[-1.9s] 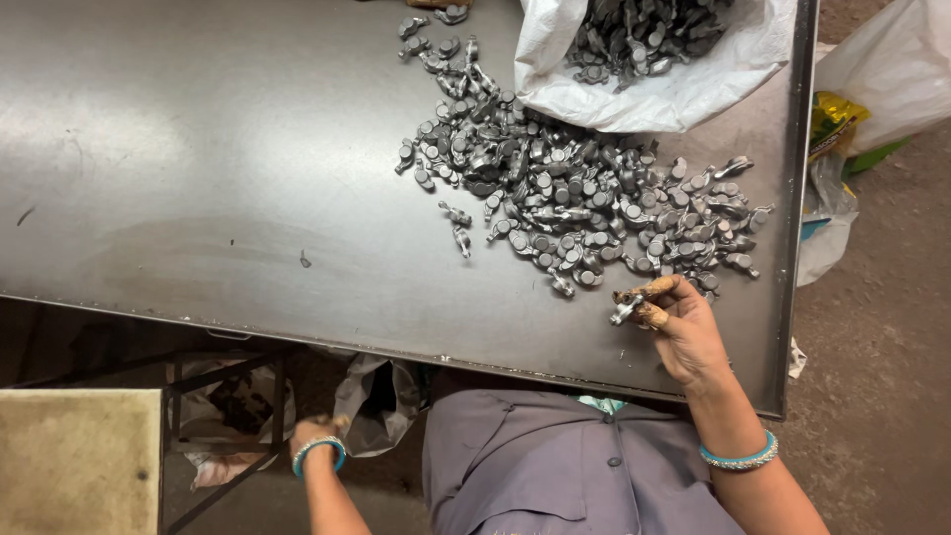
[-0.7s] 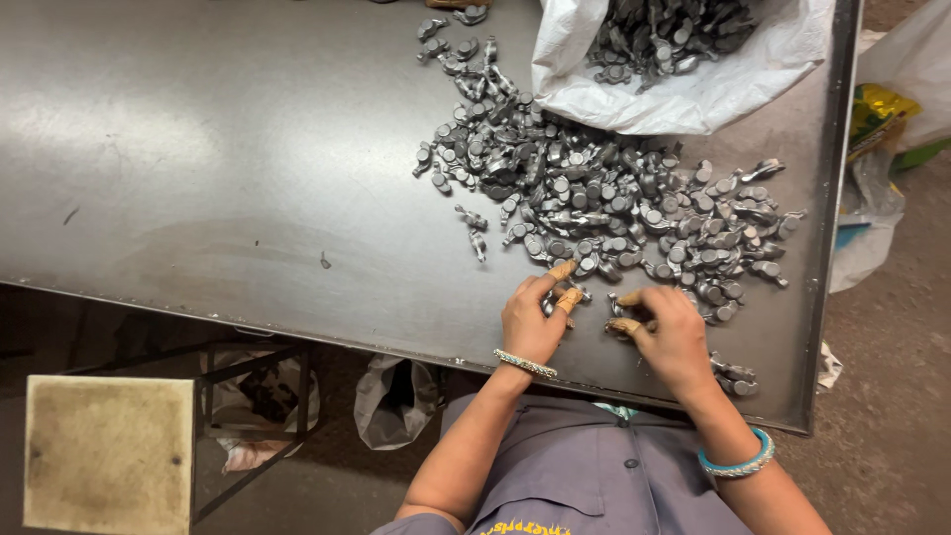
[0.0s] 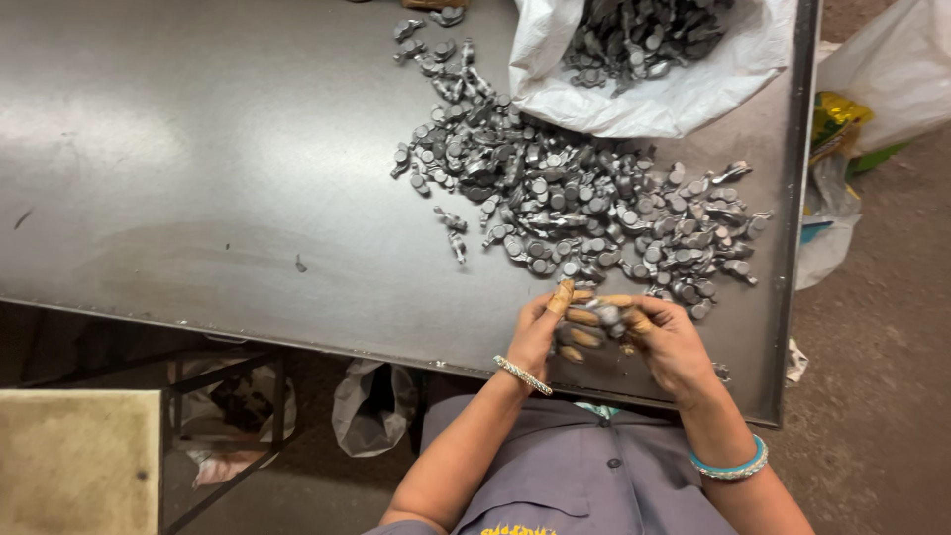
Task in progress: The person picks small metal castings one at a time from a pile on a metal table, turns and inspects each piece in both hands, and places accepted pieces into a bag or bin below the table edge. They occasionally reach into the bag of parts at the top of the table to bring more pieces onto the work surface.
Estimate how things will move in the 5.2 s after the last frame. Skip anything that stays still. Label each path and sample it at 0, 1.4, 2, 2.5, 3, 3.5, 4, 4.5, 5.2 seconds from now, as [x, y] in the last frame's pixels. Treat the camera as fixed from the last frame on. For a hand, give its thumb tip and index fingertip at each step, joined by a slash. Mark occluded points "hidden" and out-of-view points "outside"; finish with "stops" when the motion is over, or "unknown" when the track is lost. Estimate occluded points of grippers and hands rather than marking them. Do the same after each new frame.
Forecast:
first handful of metal castings: hidden [514, 293] [563, 334] [526, 326] [536, 334] [558, 337] [536, 314] [557, 332] hidden
small metal casting: hidden hidden hidden [601, 310] [633, 304] hidden hidden hidden hidden
small metal casting: hidden hidden hidden hidden hidden hidden [603, 324] [581, 309] hidden
left hand: [566, 291]/[586, 295] [545, 288]/[531, 251] [550, 282]/[590, 300] [521, 283]/[553, 283] [542, 297]/[560, 288] [547, 289]/[583, 295] [521, 274]/[554, 272] [551, 286]/[580, 288] [640, 104]/[624, 69]
right hand: [617, 305]/[597, 293] [596, 302]/[596, 286] [605, 301]/[595, 275] [602, 329]/[608, 297] [648, 297]/[632, 286] [604, 306]/[595, 291] [605, 335]/[597, 317] [591, 327]/[598, 295] [650, 325]/[648, 287]

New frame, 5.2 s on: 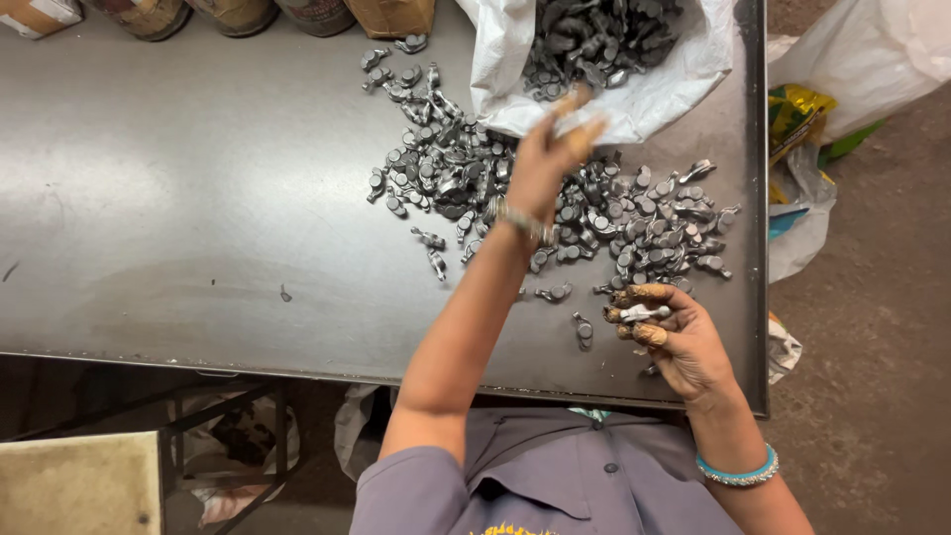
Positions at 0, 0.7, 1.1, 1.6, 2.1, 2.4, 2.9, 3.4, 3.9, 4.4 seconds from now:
second handful of metal castings: hidden hidden hidden hidden hidden hidden hidden hidden [516, 335] [552, 322]
small metal casting: [642, 312] [514, 360] hidden hidden hidden hidden hidden hidden hidden hidden
small metal casting: [584, 330] [584, 330] [531, 300] [587, 308] [572, 320] [522, 344] hidden hidden hidden hidden
small metal casting: [551, 293] [551, 293] [551, 293] [551, 293] [551, 293] [551, 293] [513, 288] hidden hidden hidden
small metal casting: hidden hidden hidden hidden hidden hidden hidden hidden [564, 312] [627, 300]
left hand: [602, 113]/[586, 80] [509, 366]/[505, 361] [368, 441]/[342, 454] [259, 399]/[263, 421] [550, 305]/[567, 304] [544, 290]/[559, 289] [547, 295]/[520, 254] [571, 316]/[556, 285] [520, 295]/[537, 291] [550, 315]/[560, 306]
right hand: [635, 325]/[631, 288] [563, 352]/[567, 318] [570, 301]/[562, 272] [614, 288]/[604, 280] [608, 300]/[585, 297] [590, 333]/[590, 305] [622, 315]/[625, 294] [644, 311]/[648, 280] [581, 315]/[561, 285] [638, 298]/[619, 279]

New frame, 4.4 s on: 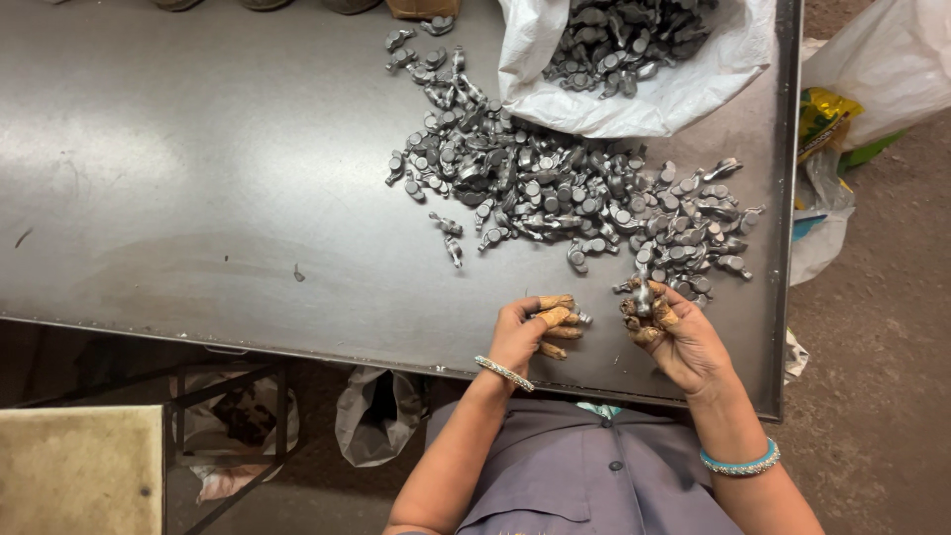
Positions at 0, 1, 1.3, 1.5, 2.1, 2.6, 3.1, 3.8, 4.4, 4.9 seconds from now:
second handful of metal castings: [562, 317] [522, 318] [549, 326] [561, 330] [533, 324] [550, 328] [621, 100] hidden hidden hidden
small metal casting: [576, 260] [576, 260] [576, 260] [576, 260] [612, 282] [594, 290] hidden hidden hidden hidden
left hand: [561, 310]/[570, 301] [519, 278]/[539, 285] [548, 287]/[570, 288] [550, 284]/[580, 297] [529, 281]/[554, 289] [546, 290]/[571, 287] [599, 65]/[612, 44] [558, 252]/[549, 186] [590, 343]/[583, 296] [583, 317]/[585, 314]
right hand: [652, 296]/[634, 276] [612, 291]/[603, 269] [633, 294]/[608, 279] [598, 294]/[592, 266] [626, 281]/[611, 242] [612, 294]/[590, 283] [604, 268]/[604, 241] [596, 312]/[590, 295] [638, 311]/[637, 290] [622, 310]/[608, 292]

